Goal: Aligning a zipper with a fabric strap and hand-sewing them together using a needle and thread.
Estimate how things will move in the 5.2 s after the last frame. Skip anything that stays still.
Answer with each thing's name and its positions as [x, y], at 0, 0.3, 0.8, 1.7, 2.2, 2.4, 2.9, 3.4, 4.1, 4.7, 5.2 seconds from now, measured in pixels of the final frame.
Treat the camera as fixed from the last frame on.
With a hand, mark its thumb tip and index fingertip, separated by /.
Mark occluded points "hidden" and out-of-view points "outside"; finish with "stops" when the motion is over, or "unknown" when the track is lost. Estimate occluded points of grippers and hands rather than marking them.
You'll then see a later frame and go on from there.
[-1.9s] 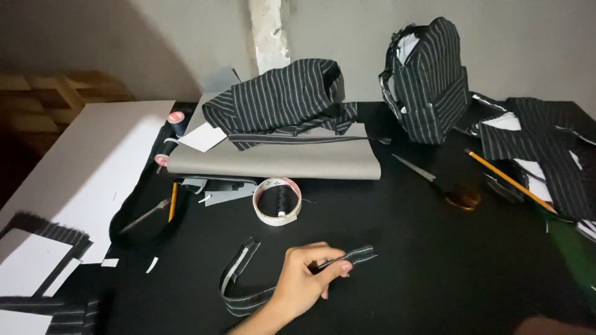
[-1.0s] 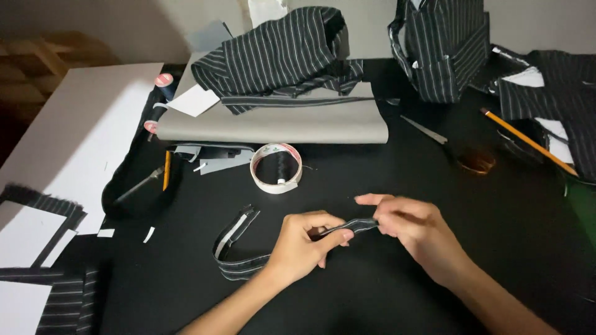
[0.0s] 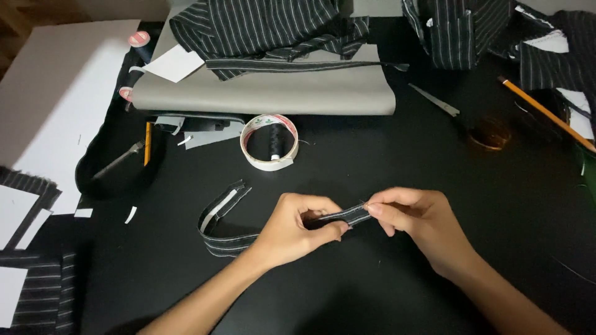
black pinstriped fabric strap: [242, 243] [239, 245] [242, 257] [239, 267] [238, 266] [237, 265] [236, 266] [236, 264] [233, 265] [245, 254] [244, 256]
left hand: [346, 228]/[344, 234] [338, 215]/[342, 216] [345, 212]/[344, 217] [344, 213]/[348, 210] [344, 215]/[349, 209] [343, 214]/[349, 209] [341, 218]/[348, 210] [341, 217]/[349, 212] [341, 217]/[349, 219] [343, 219]/[348, 223] [342, 219]/[347, 225]
right hand: [373, 207]/[364, 212] [396, 194]/[388, 191] [378, 209]/[370, 208] [366, 211]/[356, 209] [363, 212]/[354, 212] [362, 212]/[353, 214] [361, 213]/[355, 216] [361, 212]/[353, 213] [357, 215]/[349, 208] stops

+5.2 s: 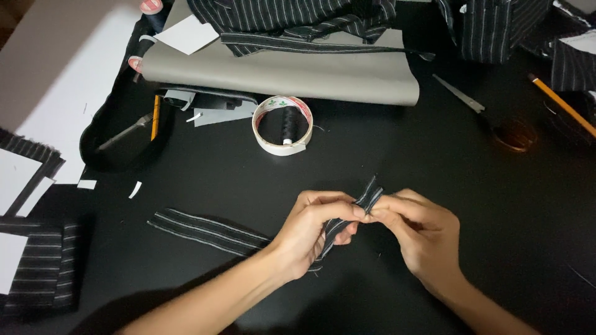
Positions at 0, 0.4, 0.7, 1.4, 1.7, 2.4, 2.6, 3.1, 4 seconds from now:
black pinstriped fabric strap: [255, 244] [252, 249] [252, 249] [252, 250] [253, 250] [249, 251] [248, 250] [247, 255] [250, 257]

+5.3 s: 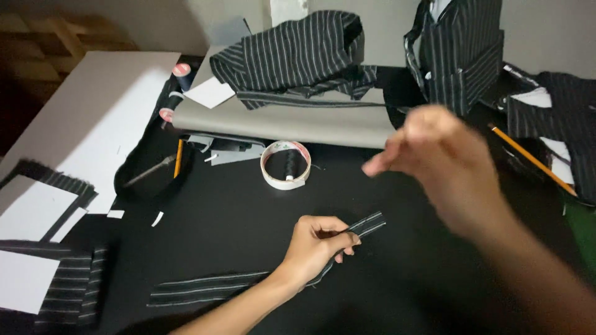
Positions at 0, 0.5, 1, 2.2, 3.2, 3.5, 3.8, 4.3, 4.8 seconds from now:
black pinstriped fabric strap: [257, 279] [247, 260] [240, 257] [367, 240] [374, 237] [391, 240] [398, 242] [386, 244] [361, 224]
left hand: [357, 236]/[356, 245] [333, 223]/[337, 226] [329, 223]/[333, 228] [405, 179]/[412, 179] [430, 204]/[433, 179] [429, 196]/[441, 198] [424, 205]/[434, 181] [423, 209]/[439, 161] [393, 167]/[412, 119]

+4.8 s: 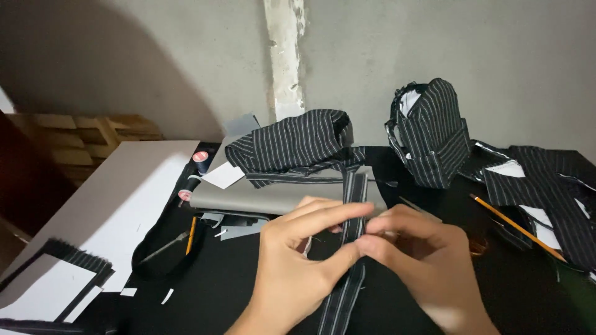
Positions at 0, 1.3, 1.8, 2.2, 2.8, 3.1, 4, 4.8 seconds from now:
black pinstriped fabric strap: [346, 288] [344, 274] [346, 274] [347, 282] [350, 284] [347, 284] [344, 282] [354, 285]
left hand: [364, 240]/[371, 207] [355, 227]/[355, 197] [353, 225]/[355, 194] [360, 235]/[366, 207] [363, 238]/[372, 213] [362, 236]/[369, 211] [358, 237]/[363, 211] [363, 245]/[365, 214]
right hand: [361, 243]/[365, 245] [344, 245]/[346, 246] [348, 243]/[345, 244] [364, 232]/[358, 224] [365, 230]/[365, 241] [363, 229]/[357, 237] [364, 233]/[358, 235] [369, 239]/[360, 238]

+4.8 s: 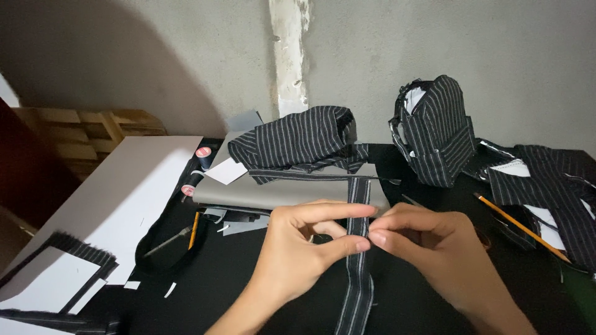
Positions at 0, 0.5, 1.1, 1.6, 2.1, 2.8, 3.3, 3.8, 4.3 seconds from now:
black pinstriped fabric strap: [359, 284] [354, 284] [348, 280] [346, 281] [348, 277] [352, 279] [357, 282] stops
sewing needle with thread: hidden [370, 231] [376, 224] [384, 215] hidden hidden [375, 230] stops
right hand: [375, 238]/[366, 236] [378, 235]/[371, 239] [384, 231]/[384, 233] [389, 221]/[390, 218] [407, 209]/[395, 193] [421, 221]/[418, 211] [388, 235]/[386, 226] [380, 237]/[376, 233] [381, 227]/[382, 230]

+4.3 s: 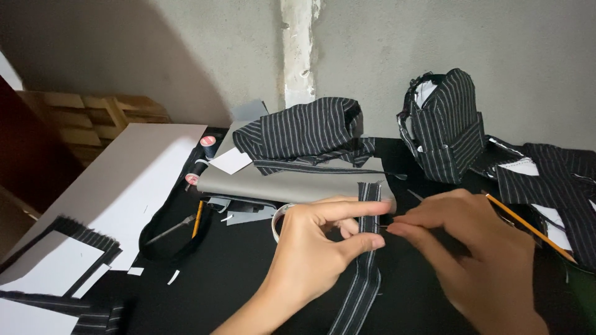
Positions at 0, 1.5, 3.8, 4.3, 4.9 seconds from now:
black pinstriped fabric strap: [367, 277] [357, 280] [348, 265] [339, 249] [365, 273]
left hand: [385, 239]/[389, 205] [378, 238]/[387, 207] [357, 223]/[356, 187] [344, 205]/[336, 162] [377, 235]/[378, 183]
right hand: [394, 222]/[395, 226] [377, 230]/[388, 235] unknown

